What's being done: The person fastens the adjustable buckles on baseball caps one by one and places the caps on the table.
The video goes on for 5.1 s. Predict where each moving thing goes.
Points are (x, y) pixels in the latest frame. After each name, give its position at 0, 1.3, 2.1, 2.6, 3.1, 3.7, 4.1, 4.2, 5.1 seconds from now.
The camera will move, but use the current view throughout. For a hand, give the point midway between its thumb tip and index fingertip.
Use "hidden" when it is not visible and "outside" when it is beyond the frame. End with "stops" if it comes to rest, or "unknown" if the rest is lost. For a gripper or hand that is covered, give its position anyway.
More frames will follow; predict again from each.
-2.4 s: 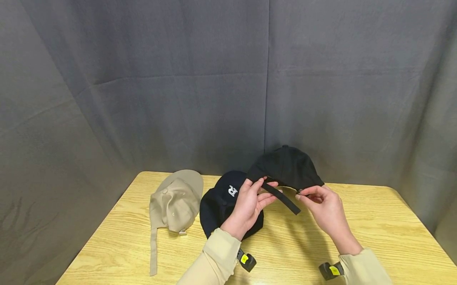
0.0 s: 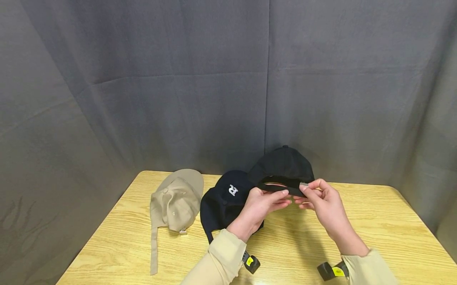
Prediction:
left hand: (284, 190) (275, 183) (280, 185) (278, 185) (284, 187) stops

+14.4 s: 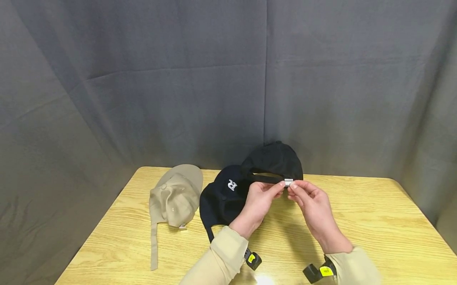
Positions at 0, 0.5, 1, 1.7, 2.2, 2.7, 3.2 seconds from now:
left hand: (282, 183) (281, 182) (281, 182) (281, 182) (272, 178) (259, 171) (259, 173)
right hand: (288, 183) (288, 183) (291, 180) (291, 183) (294, 183) (298, 182) (301, 182)

